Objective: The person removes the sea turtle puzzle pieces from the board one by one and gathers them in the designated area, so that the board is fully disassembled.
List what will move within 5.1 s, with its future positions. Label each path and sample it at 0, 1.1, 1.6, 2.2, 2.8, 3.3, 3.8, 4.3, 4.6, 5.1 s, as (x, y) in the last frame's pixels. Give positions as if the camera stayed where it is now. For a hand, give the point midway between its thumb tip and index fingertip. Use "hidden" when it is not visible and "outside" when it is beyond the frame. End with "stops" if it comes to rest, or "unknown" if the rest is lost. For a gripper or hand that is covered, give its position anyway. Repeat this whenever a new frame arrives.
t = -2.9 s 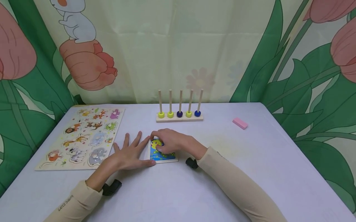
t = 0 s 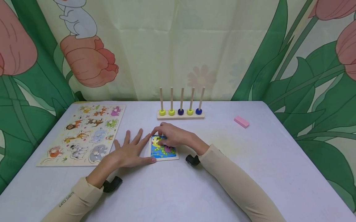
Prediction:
puzzle piece with yellow turtle face: (157, 139) (173, 137) (186, 138) stops
right hand: (156, 141) (174, 137) (187, 138) (186, 139) (186, 139) (187, 139) (184, 138) (169, 140) (163, 143) (161, 143)

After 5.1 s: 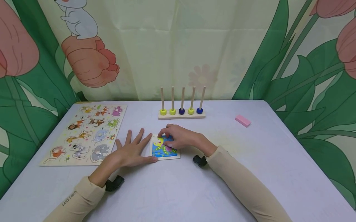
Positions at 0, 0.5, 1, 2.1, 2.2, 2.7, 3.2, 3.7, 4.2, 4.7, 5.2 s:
blue puzzle piece with yellow patch: (165, 139) (165, 139) (165, 138) (165, 138) (165, 138) (165, 137) (170, 135) (181, 135) (193, 136) (197, 136) (196, 136)
right hand: (163, 142) (163, 142) (162, 142) (163, 141) (163, 141) (164, 139) (170, 137) (183, 136) (195, 138) (199, 138) (199, 138)

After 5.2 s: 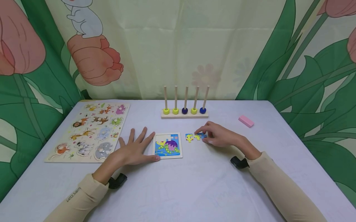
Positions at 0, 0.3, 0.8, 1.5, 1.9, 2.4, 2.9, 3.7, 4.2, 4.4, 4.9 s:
right hand: (202, 138) (201, 138) (202, 138) (198, 136) (187, 137) (175, 140) stops

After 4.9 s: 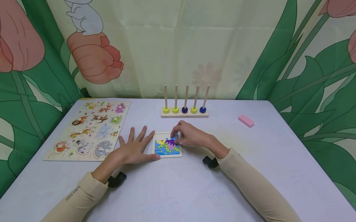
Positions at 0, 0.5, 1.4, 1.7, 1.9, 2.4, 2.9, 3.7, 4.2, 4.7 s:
blue puzzle piece with pink spot: (175, 136) (174, 136) (175, 135) (176, 135) (180, 135) (194, 133) (206, 135) (210, 135) stops
right hand: (175, 141) (173, 139) (175, 137) (177, 137) (181, 136) (195, 135) (209, 136) (212, 137) stops

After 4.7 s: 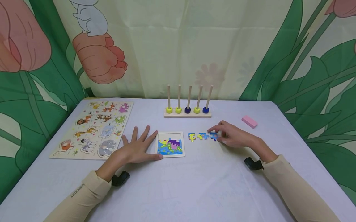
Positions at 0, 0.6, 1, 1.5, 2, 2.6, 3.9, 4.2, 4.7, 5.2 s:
blue puzzle piece with turtle flipper: (162, 144) (162, 144) (162, 144) (162, 144) (162, 144) (162, 144) (162, 143) (163, 143) (170, 140) (185, 141)
right hand: (215, 137) (201, 136) (180, 140) (167, 142) (165, 143) (165, 143) (162, 145) (163, 144) (171, 142) (187, 142)

